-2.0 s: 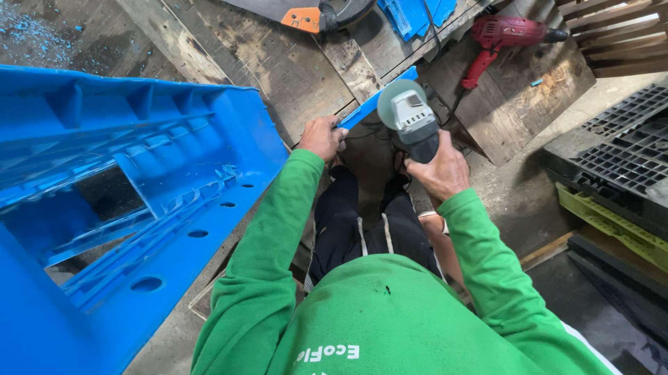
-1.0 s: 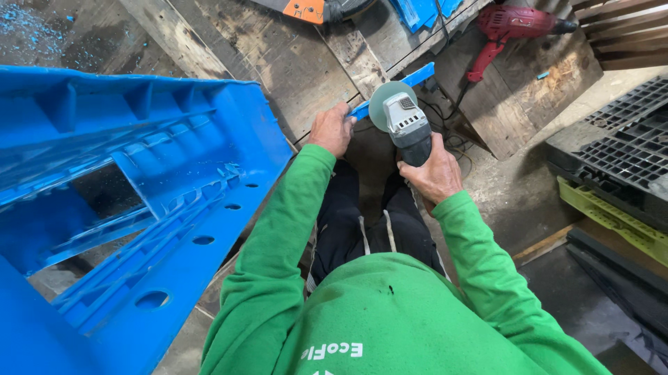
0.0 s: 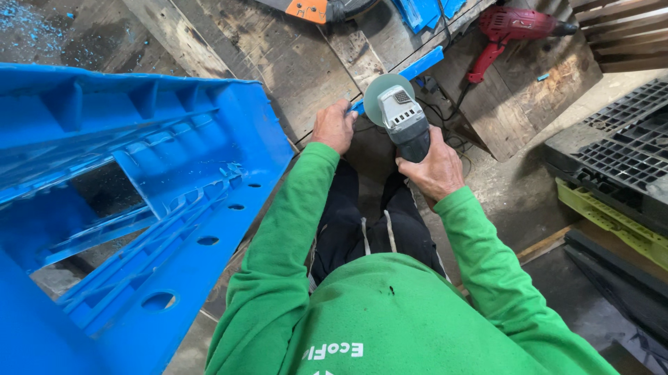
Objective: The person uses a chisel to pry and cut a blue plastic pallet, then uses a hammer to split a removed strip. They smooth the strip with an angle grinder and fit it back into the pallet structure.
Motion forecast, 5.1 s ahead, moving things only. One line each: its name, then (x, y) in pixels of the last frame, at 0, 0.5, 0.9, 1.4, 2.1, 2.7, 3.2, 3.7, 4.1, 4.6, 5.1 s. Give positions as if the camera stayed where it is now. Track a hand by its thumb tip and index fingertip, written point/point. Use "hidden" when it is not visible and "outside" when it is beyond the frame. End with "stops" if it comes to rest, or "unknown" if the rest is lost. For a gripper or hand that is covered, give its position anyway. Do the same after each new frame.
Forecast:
narrow blue plastic strip: (395, 83) (394, 81) (389, 86) (392, 85) (395, 81) (391, 92) (363, 103) (363, 102) (364, 105) (363, 108) (322, 120)
orange and grey angle grinder: (409, 135) (410, 132) (429, 124) (420, 127) (417, 127) (469, 131) (477, 162) (472, 141) (472, 142) (467, 143) (477, 167)
left hand: (355, 113)/(351, 111) (355, 114)/(350, 113) (356, 114)/(352, 118) (357, 113)/(353, 116) (357, 112)/(353, 115) (352, 121)/(347, 119) (321, 126)/(319, 116) (318, 125)/(319, 117) (321, 126)/(321, 118) (320, 131)/(320, 122) (350, 160)/(352, 155)
right hand: (399, 160)/(424, 128) (400, 158)/(425, 125) (417, 147)/(445, 118) (411, 152)/(439, 117) (409, 151)/(436, 118) (449, 149)/(474, 123) (483, 162)/(457, 158) (478, 141)/(452, 142) (478, 139)/(450, 142) (474, 140)/(447, 142) (486, 167)/(458, 164)

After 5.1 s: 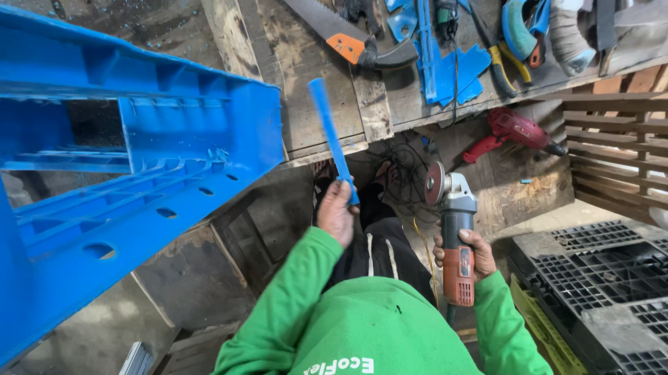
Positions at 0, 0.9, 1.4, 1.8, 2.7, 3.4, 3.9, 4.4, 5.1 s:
narrow blue plastic strip: (333, 141) (375, 127) (362, 146) (358, 149) (350, 158) stops
orange and grey angle grinder: (457, 231) (459, 228) (428, 198) (406, 187) (396, 190) (396, 190) (398, 181) stops
left hand: (346, 185)/(349, 182) (352, 134)/(344, 124) (343, 163)/(345, 167) (340, 171)/(338, 172) (335, 179)/(334, 183) stops
right hand: (465, 234)/(441, 223) (457, 231)/(449, 224) (413, 212)/(431, 194) (396, 212)/(420, 181) (392, 217)/(413, 184) (392, 215)/(413, 182) stops

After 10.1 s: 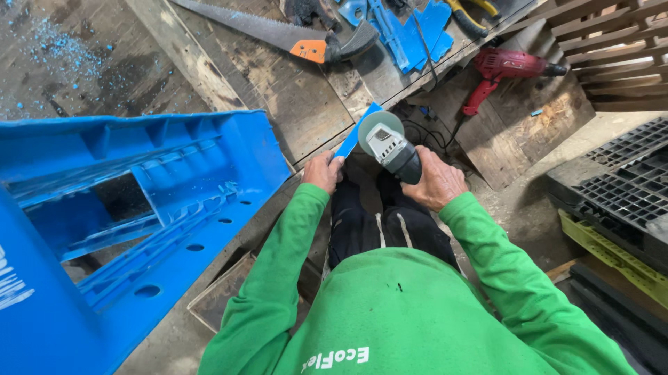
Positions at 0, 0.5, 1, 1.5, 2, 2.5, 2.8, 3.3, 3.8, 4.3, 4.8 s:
orange and grey angle grinder: (402, 161) (404, 155) (413, 151) (402, 176) (401, 167) (401, 163) (401, 165) (400, 164) (416, 158) (422, 156) (410, 157)
right hand: (402, 184)/(417, 151) (402, 181)/(419, 147) (407, 176)/(429, 142) (397, 200)/(415, 165) (397, 190)/(415, 156) (395, 188)/(413, 154) (395, 188)/(413, 155) (395, 188)/(414, 155) (410, 183)/(432, 151) (414, 181)/(436, 149) (408, 184)/(426, 148)

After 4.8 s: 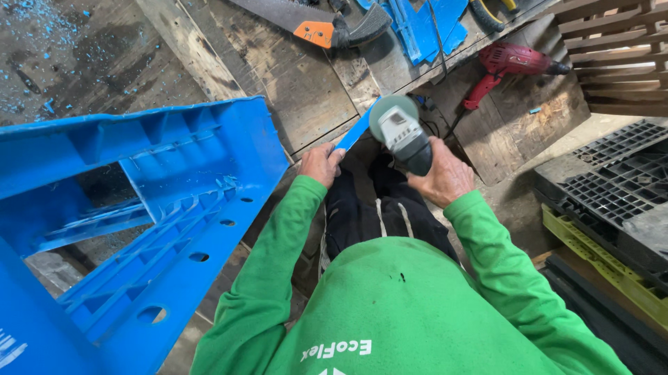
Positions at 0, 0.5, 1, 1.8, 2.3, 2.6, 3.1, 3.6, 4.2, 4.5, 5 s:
narrow blue plastic strip: (357, 128) (357, 130) (364, 134) (364, 140) (367, 133) (369, 131) (363, 127) (363, 131) (354, 127) (312, 181) (142, 260)
orange and grey angle grinder: (412, 150) (414, 148) (448, 162) (422, 155) (434, 159) (442, 182) (440, 183) (440, 179) (443, 174) (429, 161) (398, 179)
left hand: (341, 153)/(337, 162) (341, 154)/(338, 161) (349, 155)/(347, 170) (352, 152)/(347, 170) (352, 151)/(349, 169) (349, 149)/(339, 156) (343, 136)/(327, 139) (342, 139)/(325, 143) (332, 139)/(321, 142) (308, 205)/(312, 206) (165, 270)/(138, 268)
right hand: (409, 178)/(428, 141) (407, 177)/(428, 142) (432, 180)/(447, 150) (409, 175)/(427, 145) (418, 175)/(429, 150) (440, 184)/(433, 176) (444, 178)/(421, 174) (444, 174)/(421, 173) (447, 169)/(425, 170) (428, 159)/(413, 162) (396, 181)/(384, 189)

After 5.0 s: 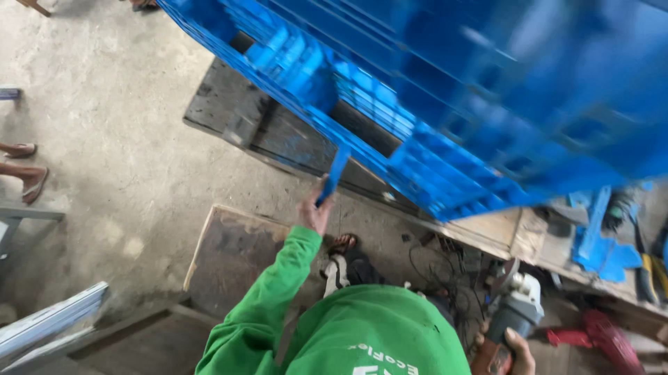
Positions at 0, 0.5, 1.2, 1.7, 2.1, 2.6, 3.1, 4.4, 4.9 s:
narrow blue plastic strip: (334, 174) (270, 85) (261, 73) (262, 76) (263, 74) (291, 123) outside outside (661, 358)
orange and grey angle grinder: (509, 328) (449, 315) (435, 307) (430, 304) (430, 299) (442, 327) outside outside outside
left hand: (333, 194)/(326, 174) (261, 110)/(259, 90) (246, 98)/(249, 81) (245, 97)/(251, 83) (246, 96)/(252, 81) (280, 139)/(287, 126) outside outside outside
right hand: (510, 328)/(486, 322) (445, 304)/(428, 300) (431, 299)/(417, 292) (425, 296)/(412, 288) (426, 291)/(412, 286) (439, 317)/(432, 307) outside/(546, 366) outside outside

